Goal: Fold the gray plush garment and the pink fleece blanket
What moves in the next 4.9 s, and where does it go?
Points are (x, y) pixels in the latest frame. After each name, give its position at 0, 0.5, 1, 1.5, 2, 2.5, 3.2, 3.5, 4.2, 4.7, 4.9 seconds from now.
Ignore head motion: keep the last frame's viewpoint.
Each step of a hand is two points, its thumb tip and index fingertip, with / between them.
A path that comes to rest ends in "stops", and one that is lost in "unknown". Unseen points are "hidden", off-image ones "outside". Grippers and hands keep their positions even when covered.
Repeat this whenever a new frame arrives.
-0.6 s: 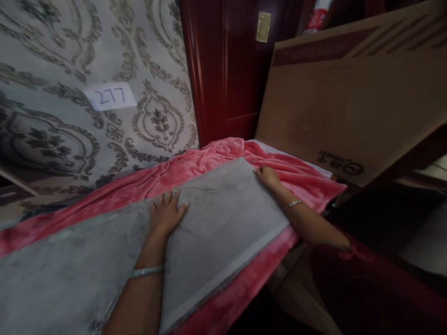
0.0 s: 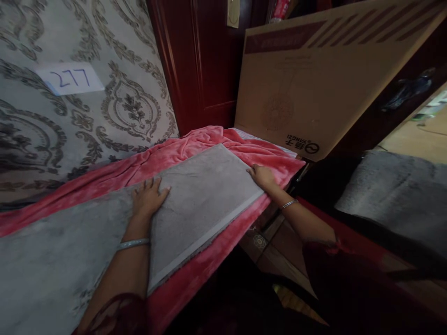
gray plush garment: (133, 228) (132, 242) stops
left hand: (168, 187)/(159, 179) (182, 186)/(174, 177) (206, 184)/(200, 173) (124, 209)/(115, 200) outside (147, 217)/(142, 202) (26, 309)/(20, 285) outside (136, 262)/(130, 237) (132, 255)/(130, 236) (152, 202)/(150, 193)
right hand: (248, 170)/(251, 170) (238, 164)/(236, 158) (213, 172)/(210, 164) (214, 173)/(211, 165) (215, 174)/(212, 166) (187, 188)/(184, 178) (180, 209)/(175, 197) (180, 208)/(176, 196) (159, 236)/(150, 220) (195, 177)/(194, 167) (193, 177)/(193, 168)

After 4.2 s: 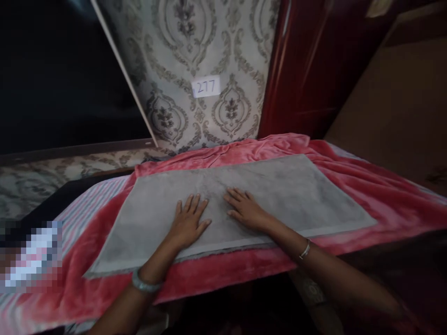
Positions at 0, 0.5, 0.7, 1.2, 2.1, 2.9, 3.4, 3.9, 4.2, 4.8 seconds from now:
left hand: (208, 220)/(207, 201) (208, 213)/(207, 199) (230, 181)/(227, 174) (240, 179)/(236, 169) (239, 178)/(235, 168) (242, 175)/(238, 168) (263, 219)/(268, 203) (254, 232)/(258, 211) (243, 251)/(249, 226) (198, 232)/(196, 211)
right hand: (228, 210)/(223, 195) (267, 174)/(267, 165) (265, 174)/(266, 165) (255, 172)/(254, 162) (282, 162)/(286, 155) (352, 200)/(352, 193) (358, 203)/(356, 198) (277, 208)/(274, 191) (282, 222)/(274, 204) (239, 227)/(232, 208)

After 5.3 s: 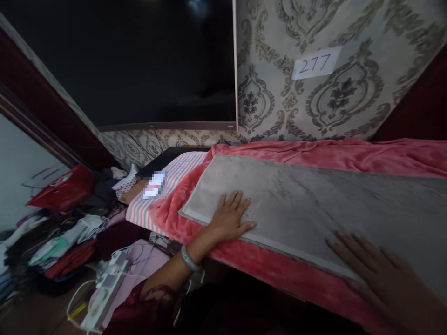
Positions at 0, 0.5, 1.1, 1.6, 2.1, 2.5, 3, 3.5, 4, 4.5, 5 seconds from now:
left hand: (254, 226)/(249, 199) (214, 199)/(210, 186) (236, 175)/(235, 165) (243, 166)/(235, 158) (255, 175)/(258, 164) (255, 173)/(257, 164) (263, 178)/(266, 167) (261, 176)/(265, 166) (261, 175)/(264, 166) (261, 175)/(264, 166) (255, 168)/(257, 158)

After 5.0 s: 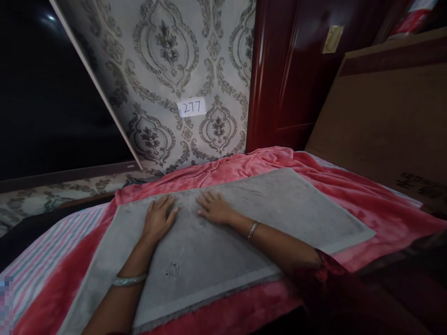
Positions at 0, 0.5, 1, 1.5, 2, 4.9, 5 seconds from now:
gray plush garment: (213, 233) (213, 233) (213, 233) (213, 233) (213, 233) (269, 221) (269, 222)
left hand: (175, 211)/(176, 198) (170, 209)/(167, 199) (169, 208)/(164, 198) (133, 218)/(125, 214) (220, 213)/(216, 199) (246, 222)/(249, 216) unknown
right hand: (196, 214)/(196, 200) (223, 184)/(224, 174) (282, 176)/(286, 170) (304, 192)/(306, 184) (249, 198)/(248, 188) stops

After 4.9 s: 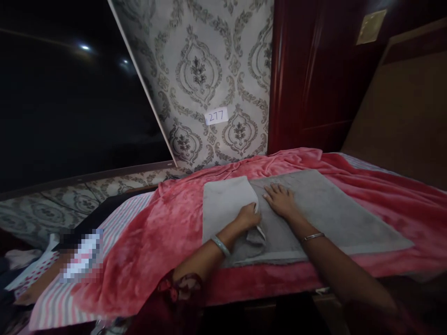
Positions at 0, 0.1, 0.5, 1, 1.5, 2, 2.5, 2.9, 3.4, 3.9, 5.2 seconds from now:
right hand: (265, 194)/(264, 188) (266, 193)/(264, 189) (263, 190)/(262, 197) (254, 198)/(260, 201) (259, 198)/(260, 202) (264, 209)/(262, 200) (268, 216)/(266, 199) (267, 220)/(265, 200) (256, 193)/(257, 182) (255, 190)/(257, 179) (270, 226)/(268, 210)

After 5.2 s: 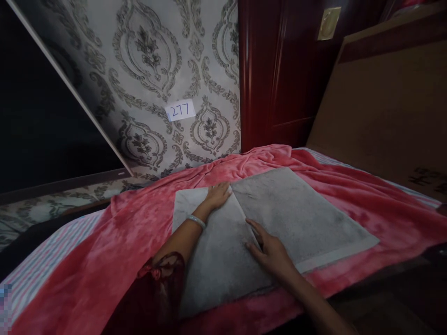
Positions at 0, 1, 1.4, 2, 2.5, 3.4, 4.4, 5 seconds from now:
gray plush garment: (255, 231) (254, 225) (256, 224) (256, 233) (255, 232) (253, 233) (254, 232) (251, 239)
left hand: (230, 190)/(230, 183) (226, 181)/(227, 184) (229, 184)/(230, 186) (191, 189)/(189, 193) (187, 195)/(190, 197) (195, 210)/(199, 198) (184, 201)/(182, 204) (183, 202)/(180, 202)
right hand: (248, 243)/(244, 221) (251, 244)/(245, 225) (255, 245)/(249, 224) (211, 221)/(207, 204) (212, 213)/(212, 199) (176, 303)/(168, 266) (181, 305)/(173, 284) (166, 314)/(165, 293)

